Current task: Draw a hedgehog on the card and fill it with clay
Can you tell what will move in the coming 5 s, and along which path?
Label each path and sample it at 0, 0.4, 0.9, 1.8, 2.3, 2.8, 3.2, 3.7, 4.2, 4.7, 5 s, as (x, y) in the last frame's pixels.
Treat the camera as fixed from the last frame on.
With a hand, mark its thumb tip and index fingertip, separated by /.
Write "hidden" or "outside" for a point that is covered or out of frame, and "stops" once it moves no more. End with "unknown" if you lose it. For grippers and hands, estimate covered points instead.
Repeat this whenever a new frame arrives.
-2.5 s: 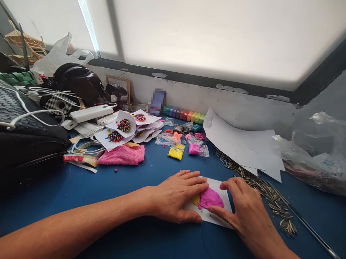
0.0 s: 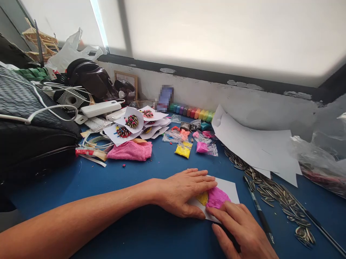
right hand: (216, 223)/(207, 209) (223, 219)/(213, 205) (216, 222)/(207, 205) (216, 217)/(207, 200) (216, 218)/(208, 202) (217, 217)/(210, 201) (216, 213)/(209, 196) (214, 217)/(208, 199) (212, 222)/(207, 203) (226, 216)/(217, 196) (222, 220)/(214, 200)

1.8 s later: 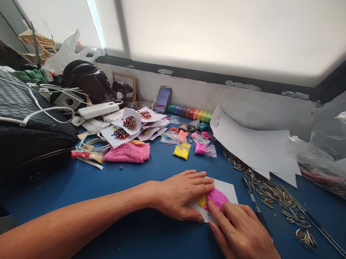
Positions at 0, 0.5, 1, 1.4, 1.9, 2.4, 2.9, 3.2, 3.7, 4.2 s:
right hand: (215, 219)/(206, 202) (215, 221)/(207, 204) (216, 220)/(208, 204) (215, 215)/(207, 198) (212, 220)/(206, 202) (210, 225)/(205, 205) (225, 219)/(215, 198) (220, 222)/(213, 202) (218, 223)/(211, 201) (219, 230)/(214, 209)

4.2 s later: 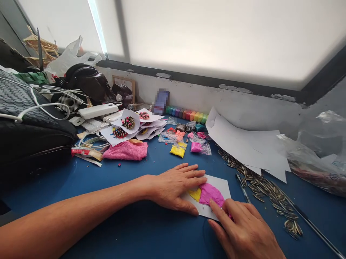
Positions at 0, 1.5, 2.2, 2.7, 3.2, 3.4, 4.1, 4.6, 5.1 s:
right hand: (212, 220)/(208, 201) (224, 212)/(213, 198) (238, 215)/(221, 198) (244, 212)/(225, 198) (227, 227)/(217, 205) (229, 228)/(218, 204) (226, 221)/(218, 200) (223, 206)/(217, 190) (223, 206)/(218, 198)

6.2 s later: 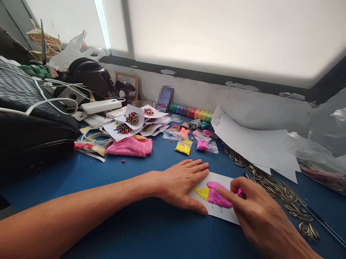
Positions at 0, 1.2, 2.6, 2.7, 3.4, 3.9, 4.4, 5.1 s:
white card with pink and yellow clay hedgehog: hidden (213, 195) (216, 195) (215, 195) (218, 200) (216, 202) (213, 202) (213, 201)
small lump of pink clay: (241, 193) (224, 180) (242, 198) (243, 200) hidden hidden hidden hidden
right hand: (236, 198)/(215, 188) (216, 185)/(206, 192) (225, 188)/(216, 186) (226, 188)/(217, 187) (238, 186)/(232, 183) (234, 203)/(229, 202) (222, 205)/(208, 192) (216, 203)/(204, 192)

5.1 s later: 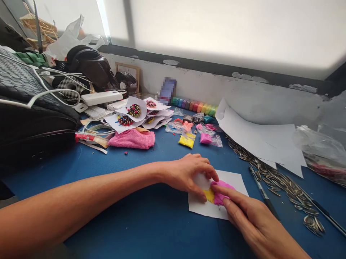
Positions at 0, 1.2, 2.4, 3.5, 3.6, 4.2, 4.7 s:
white card with pink and yellow clay hedgehog: (218, 194) (218, 194) (217, 194) (223, 197) (223, 197) (222, 196) (211, 183)
left hand: (207, 203)/(217, 185) (208, 202)/(217, 186) (211, 186)/(216, 183) (220, 192)/(237, 192) (220, 190)/(237, 188) (201, 173)/(200, 172) (192, 164)/(200, 160)
right hand: (222, 196)/(209, 185) (224, 194)/(209, 186) (232, 198)/(220, 184) (234, 190)/(223, 192) (237, 190)/(232, 203) (246, 189)/(249, 200) (251, 188)/(249, 194)

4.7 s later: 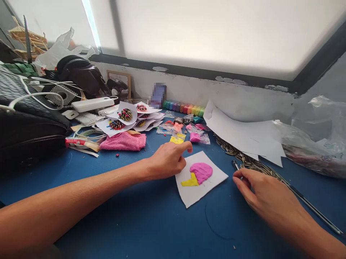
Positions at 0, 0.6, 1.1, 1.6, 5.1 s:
white card with pink and yellow clay hedgehog: (199, 177) (209, 188) (211, 188) (214, 191) (212, 193)
left hand: (181, 160)/(189, 156) (194, 170)/(197, 172) (193, 171)/(197, 166) (190, 165)/(187, 164) (196, 202)/(212, 172)
right hand: (235, 178)/(234, 184) (228, 179)/(223, 178) (230, 182)/(229, 187) (229, 183)/(231, 192) unknown

